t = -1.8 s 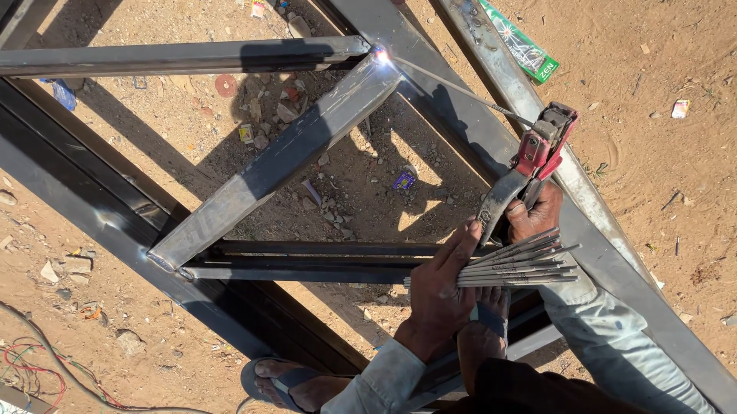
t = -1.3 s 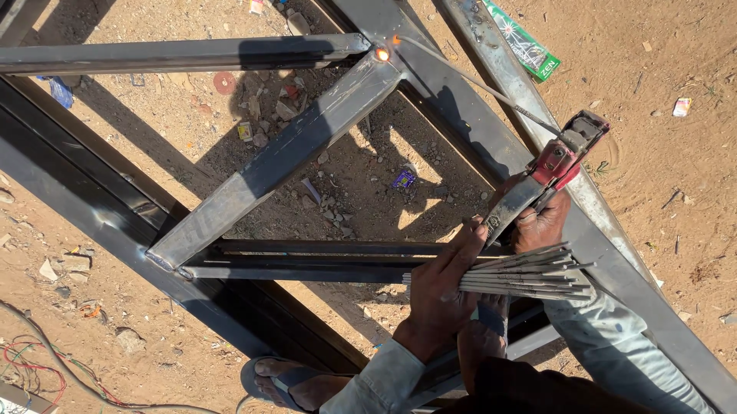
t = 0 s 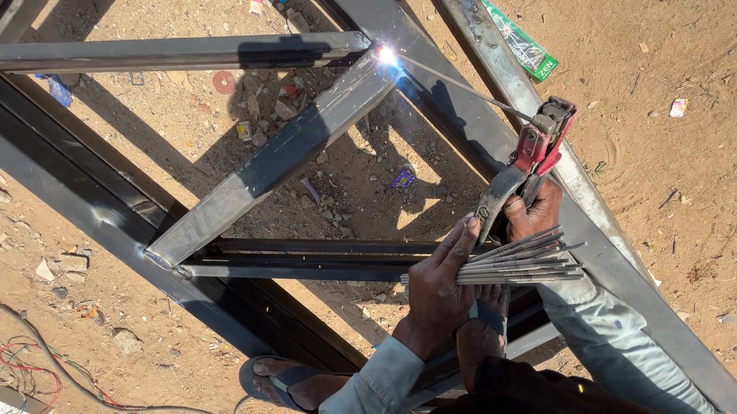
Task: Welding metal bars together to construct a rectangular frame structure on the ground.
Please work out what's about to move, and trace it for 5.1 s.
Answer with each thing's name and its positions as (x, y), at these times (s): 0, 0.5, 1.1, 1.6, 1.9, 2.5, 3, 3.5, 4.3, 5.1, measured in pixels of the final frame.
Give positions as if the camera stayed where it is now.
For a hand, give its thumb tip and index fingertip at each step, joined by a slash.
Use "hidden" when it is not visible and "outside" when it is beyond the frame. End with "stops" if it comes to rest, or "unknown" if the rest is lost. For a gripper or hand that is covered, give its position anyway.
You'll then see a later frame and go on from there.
right hand: (513, 203)/(508, 186) (513, 207)/(509, 187) (511, 202)/(510, 182) (512, 203)/(511, 181) (524, 212)/(527, 189) (515, 203)/(514, 184) (513, 201)/(512, 180) (516, 208)/(522, 185) (509, 206)/(504, 188) (508, 204)/(504, 185)

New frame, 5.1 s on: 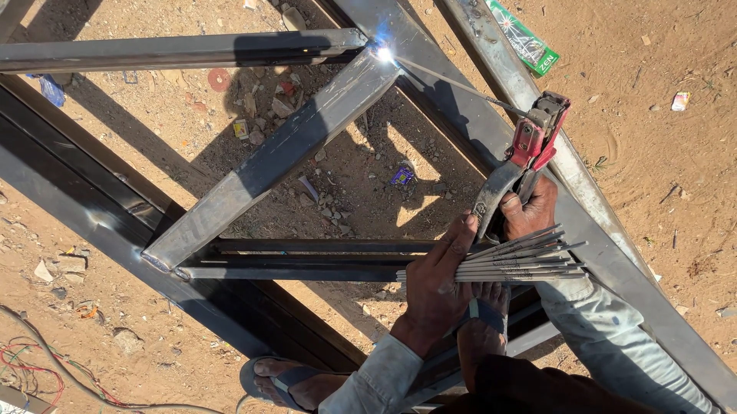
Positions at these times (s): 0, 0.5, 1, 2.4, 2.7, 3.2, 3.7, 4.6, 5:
red and black welding electrode holder: (527, 151) (546, 161) (528, 154) (520, 152) (518, 150) (519, 149) (533, 158) (522, 153) (518, 150)

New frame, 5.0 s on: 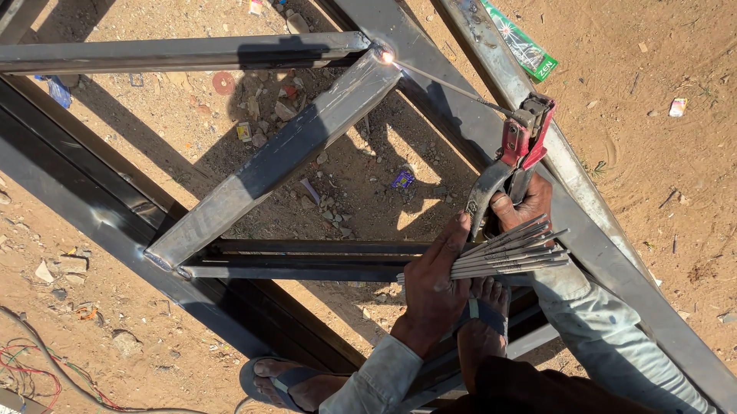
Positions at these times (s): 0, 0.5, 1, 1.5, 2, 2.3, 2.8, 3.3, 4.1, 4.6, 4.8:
red and black welding electrode holder: (518, 151) (533, 158) (513, 154) (510, 151) (510, 149) (507, 148) (506, 146) (517, 152) (508, 149) (506, 147) (527, 153)

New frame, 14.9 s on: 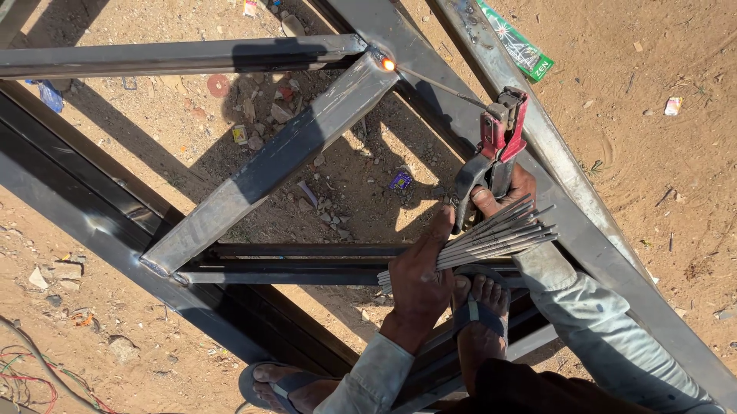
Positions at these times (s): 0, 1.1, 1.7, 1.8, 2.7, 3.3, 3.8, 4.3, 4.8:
red and black welding electrode holder: (497, 147) (488, 140) (488, 140) (487, 139) (503, 145) (485, 137) stops
bundle of grey welding rods: (476, 243) (469, 231) (469, 231) (469, 230) (475, 240) (465, 225) stops
left hand: (448, 249)/(447, 206) (445, 237)/(440, 199) (444, 237)/(441, 200) (444, 235)/(441, 200) (446, 242)/(441, 202) (445, 235)/(440, 199) (444, 231)/(438, 199) stops
right hand: (478, 194)/(483, 160) (464, 184)/(474, 150) (464, 184)/(472, 153) (463, 183)/(469, 158) (471, 188)/(478, 158) (459, 183)/(472, 148) stops

